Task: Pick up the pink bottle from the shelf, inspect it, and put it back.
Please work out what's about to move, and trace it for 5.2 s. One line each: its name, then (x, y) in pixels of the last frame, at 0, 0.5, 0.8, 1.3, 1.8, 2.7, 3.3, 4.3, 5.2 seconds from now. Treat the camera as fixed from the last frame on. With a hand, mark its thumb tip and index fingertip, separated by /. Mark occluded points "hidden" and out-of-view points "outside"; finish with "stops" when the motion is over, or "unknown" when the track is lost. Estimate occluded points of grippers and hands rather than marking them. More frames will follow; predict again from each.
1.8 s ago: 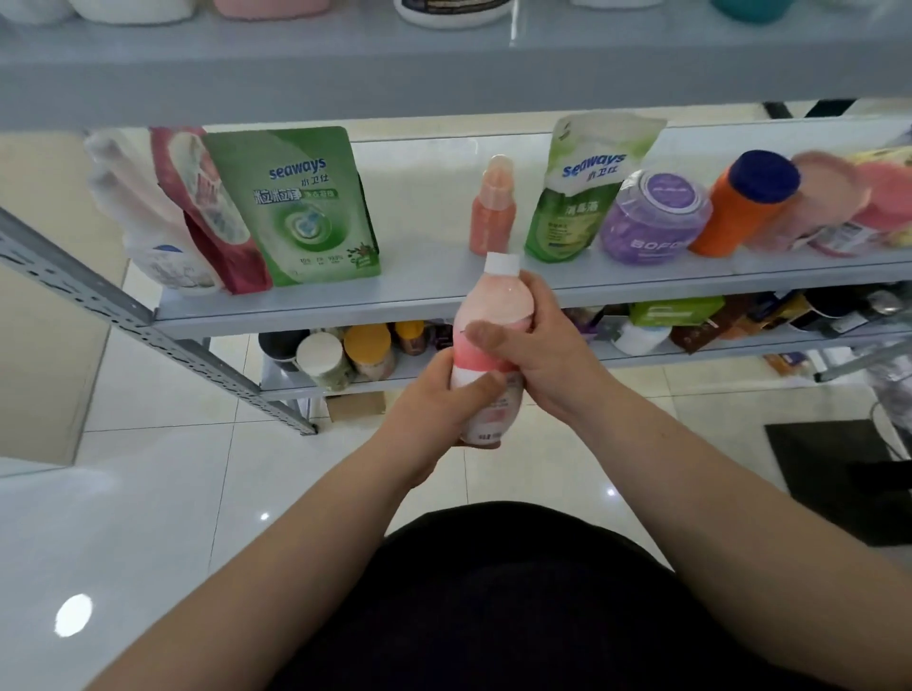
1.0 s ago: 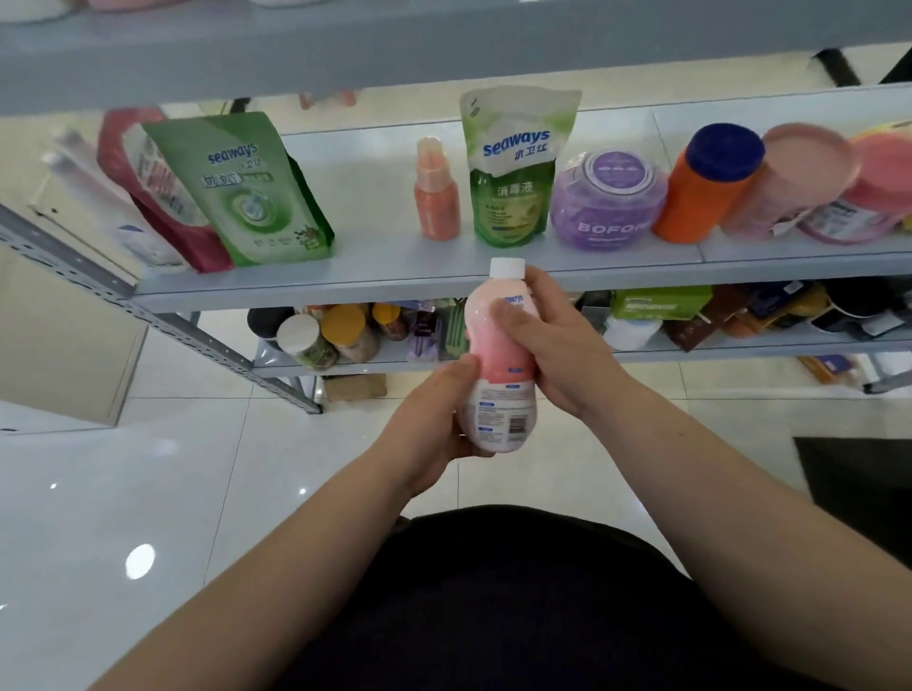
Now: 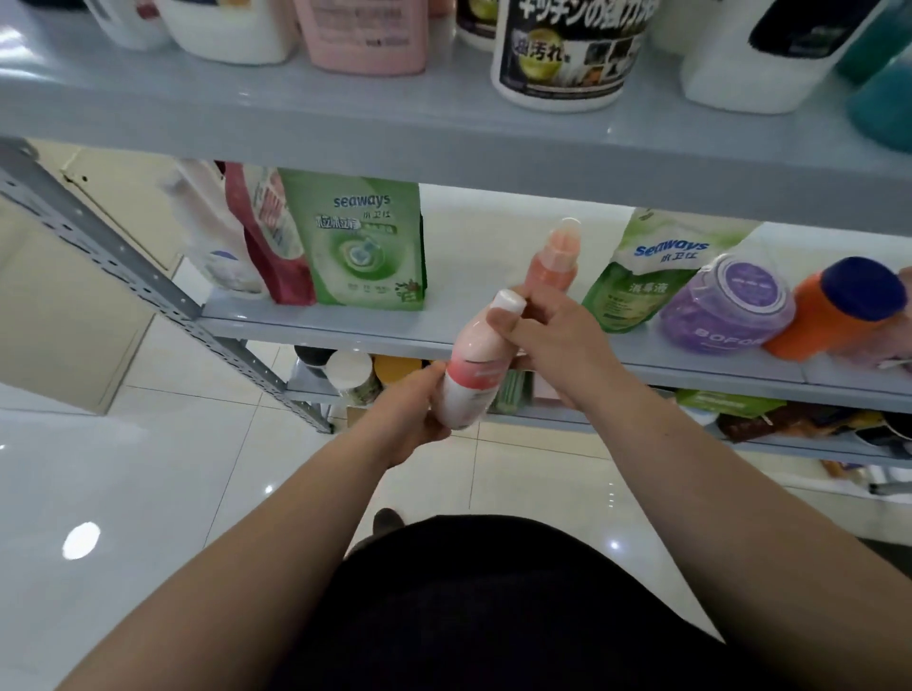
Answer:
pink and white bottle with white cap: (479, 363) (478, 273) (471, 262) (479, 254) stops
coral pink bottle with clear cap: (554, 261) (554, 261) (554, 261) (554, 261) (561, 267) (566, 367) (498, 413) (428, 419) (419, 395)
left hand: (448, 371)/(460, 381) (404, 359)/(408, 340) (399, 353)/(405, 333) (448, 342)/(456, 312) (592, 253)/(554, 216) (552, 281)/(552, 302) (488, 362)/(487, 371) (377, 353)/(425, 374) (362, 336)/(381, 342)
right hand: (484, 306)/(491, 295) (476, 239)/(496, 238) (469, 220)/(489, 224) (495, 296)/(516, 266) (611, 391)/(608, 373) (615, 401)/(571, 389) (501, 399)/(484, 435) (408, 455)/(380, 458) (414, 428)/(391, 409)

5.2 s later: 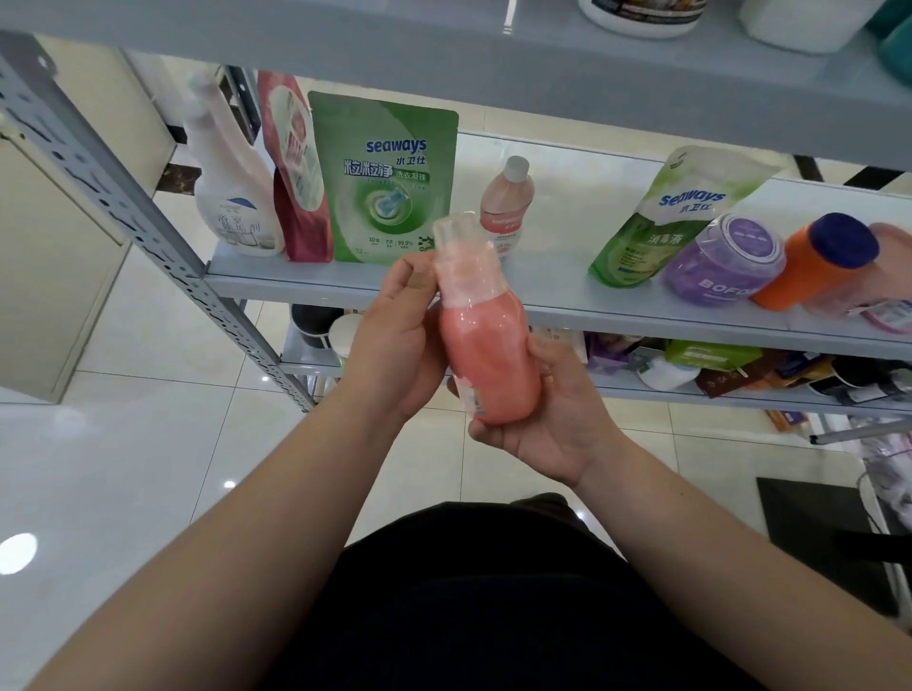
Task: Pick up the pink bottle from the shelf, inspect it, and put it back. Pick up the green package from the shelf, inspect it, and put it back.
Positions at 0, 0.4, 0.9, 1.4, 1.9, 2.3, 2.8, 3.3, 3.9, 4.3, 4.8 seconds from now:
coral pink bottle with clear cap: (484, 328) (529, 326) (584, 268) (573, 242) (563, 227) stops
green and white Seaways refill pouch: (675, 218) (675, 218) (675, 218) (675, 218) (677, 223) (677, 263) (654, 319) (684, 393) (698, 419) (832, 435) (792, 390)
left hand: (435, 266)/(455, 271) (554, 283)/(543, 246) (612, 254)/(601, 215) (591, 225)/(579, 196) (590, 244)/(597, 177) (650, 322)/(597, 281) (657, 359)/(641, 354) (635, 409)/(694, 466) (681, 433)/(676, 422) (842, 497)/(834, 511) (783, 430)/(750, 412)
right hand: (518, 340)/(461, 341) (555, 365)/(530, 319) (651, 315)/(648, 294) (720, 236)/(741, 208) (709, 206)/(712, 198) (715, 238)/(704, 235) (712, 272)/(664, 279) (713, 367)/(690, 344) (742, 360)/(679, 364) (909, 401)/(774, 393) (839, 390)/(791, 353)

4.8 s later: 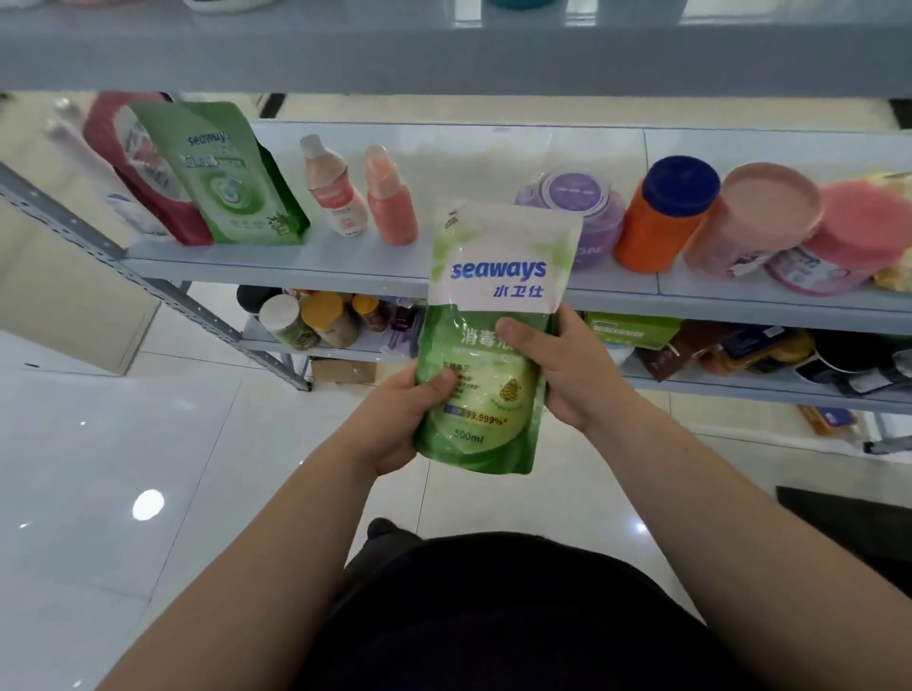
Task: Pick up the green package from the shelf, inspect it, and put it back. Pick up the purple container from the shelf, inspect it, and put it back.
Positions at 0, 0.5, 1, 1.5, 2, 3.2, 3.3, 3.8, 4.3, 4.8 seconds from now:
green and white Seaways refill pouch: (493, 336) (452, 280) (445, 196) (449, 184) stops
purple BOFON container: (577, 214) (577, 214) (577, 214) (577, 214) (577, 214) (578, 249) (577, 265) (569, 289) (522, 309) (496, 334)
left hand: (458, 372)/(470, 361) (426, 321)/(431, 305) (390, 271)/(400, 236) (383, 282)/(397, 250) (416, 287)/(436, 261) (602, 275)/(601, 193) (610, 278)/(601, 199) (575, 256)/(523, 236) (462, 280)/(497, 281) (417, 285)/(473, 288)
right hand: (496, 329)/(497, 299) (463, 279)/(461, 263) (456, 202)/(454, 190) (464, 187)/(467, 179) (468, 234)/(487, 220) (635, 310)/(637, 272) (630, 290)/(639, 248) (617, 247)/(585, 275) (578, 294)/(500, 312) (558, 312)/(504, 325)

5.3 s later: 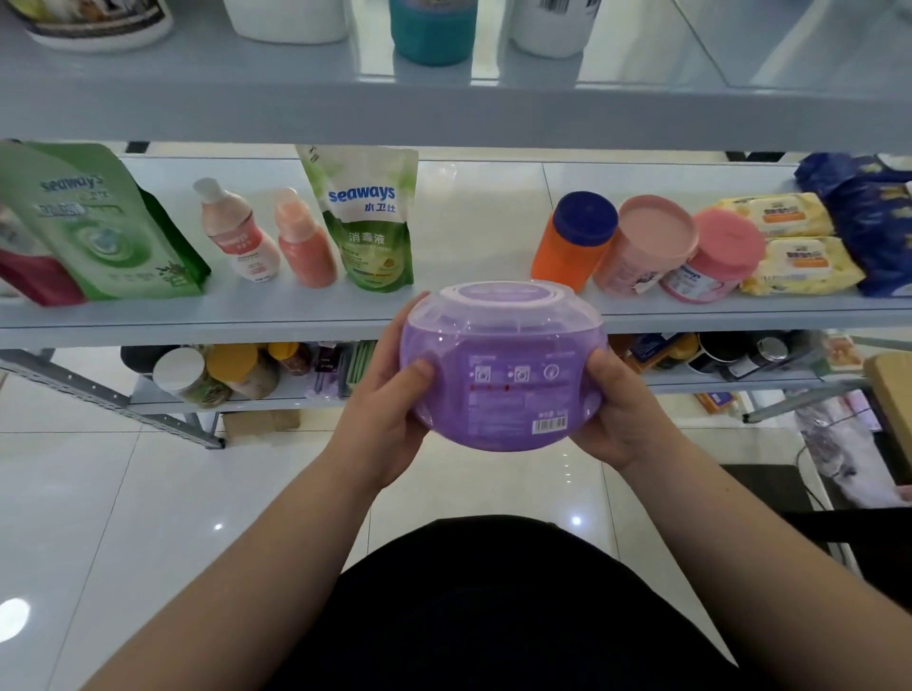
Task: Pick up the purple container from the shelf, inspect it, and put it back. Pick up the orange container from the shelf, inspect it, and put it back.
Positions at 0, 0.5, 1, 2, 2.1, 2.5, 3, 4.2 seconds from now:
purple BOFON container: (502, 365) (563, 320) (547, 328) (455, 336) (461, 330) (478, 292) (476, 269) (475, 242)
left hand: (447, 360)/(436, 306) (503, 349)/(532, 340) (474, 311)/(506, 313) (386, 314)/(403, 322) (398, 310)/(407, 320) (428, 291)/(425, 277) (451, 271)/(433, 251) (482, 300)/(499, 244)
right hand: (570, 352)/(519, 319) (646, 290)/(544, 300) (626, 294)/(542, 297) (523, 313)/(501, 325) (527, 304)/(507, 317) (521, 276)/(513, 260) (504, 265)/(506, 239) (568, 263)/(583, 217)

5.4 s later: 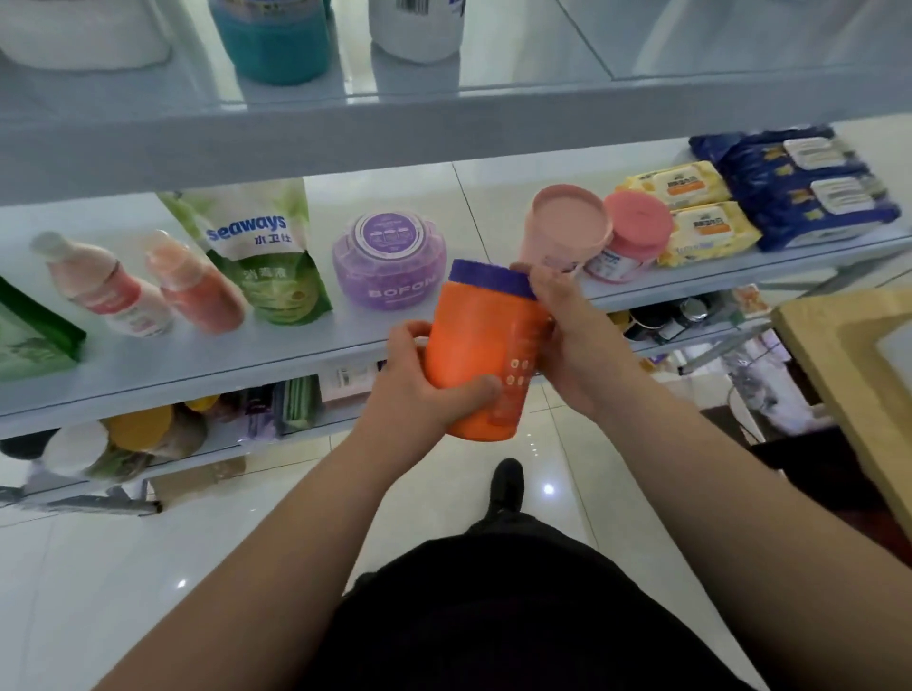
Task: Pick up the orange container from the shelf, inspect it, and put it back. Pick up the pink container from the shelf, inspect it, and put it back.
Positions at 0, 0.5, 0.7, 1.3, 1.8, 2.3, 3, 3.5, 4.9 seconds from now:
orange jar with blue lid: (484, 350) (512, 382) (568, 375) (634, 363) (668, 342) (602, 337) (492, 277) (475, 259) (475, 244)
left hand: (508, 382)/(443, 324) (536, 406)/(502, 374) (590, 365)/(576, 382) (675, 330)/(694, 381) (724, 349)/(659, 348) (652, 347)/(563, 313) (440, 281)/(428, 214) (392, 293)/(397, 240) (608, 253)/(574, 188)
right hand: (518, 270)/(504, 275) (572, 301)/(526, 317) (619, 294)/(545, 320) (691, 279)/(653, 282) (724, 297)/(661, 320) (631, 305)/(597, 288) (476, 279)/(509, 215) (455, 269)/(494, 208) (645, 267)/(634, 237)

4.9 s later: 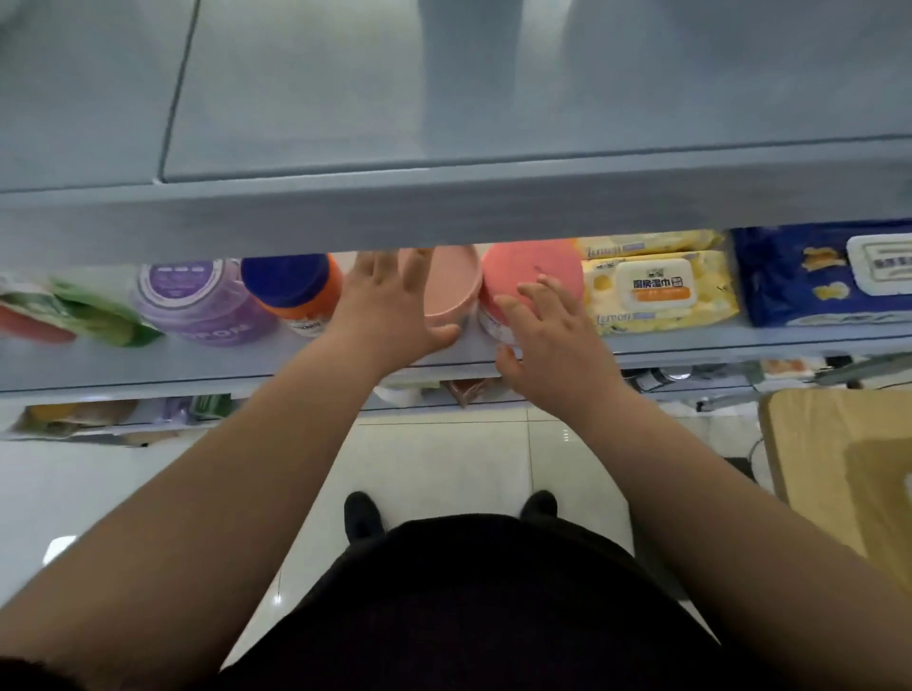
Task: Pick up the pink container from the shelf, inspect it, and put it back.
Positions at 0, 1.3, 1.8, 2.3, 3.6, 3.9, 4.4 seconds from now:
pale pink tub with lid: (435, 289) (406, 425) (344, 482) (312, 501) (338, 487) (349, 487) (354, 462)
left hand: (455, 329)/(426, 234) (291, 397)/(391, 404) (235, 481)/(266, 486) (227, 492)/(247, 489) (216, 648)/(303, 483) (225, 623)/(299, 480) (251, 463)/(335, 459)
right hand: (511, 350)/(509, 306) (393, 517)/(408, 422) (301, 572)/(362, 467) (257, 562)/(334, 472) (402, 448)/(357, 432) (419, 441)/(370, 438) (400, 450)/(367, 445)

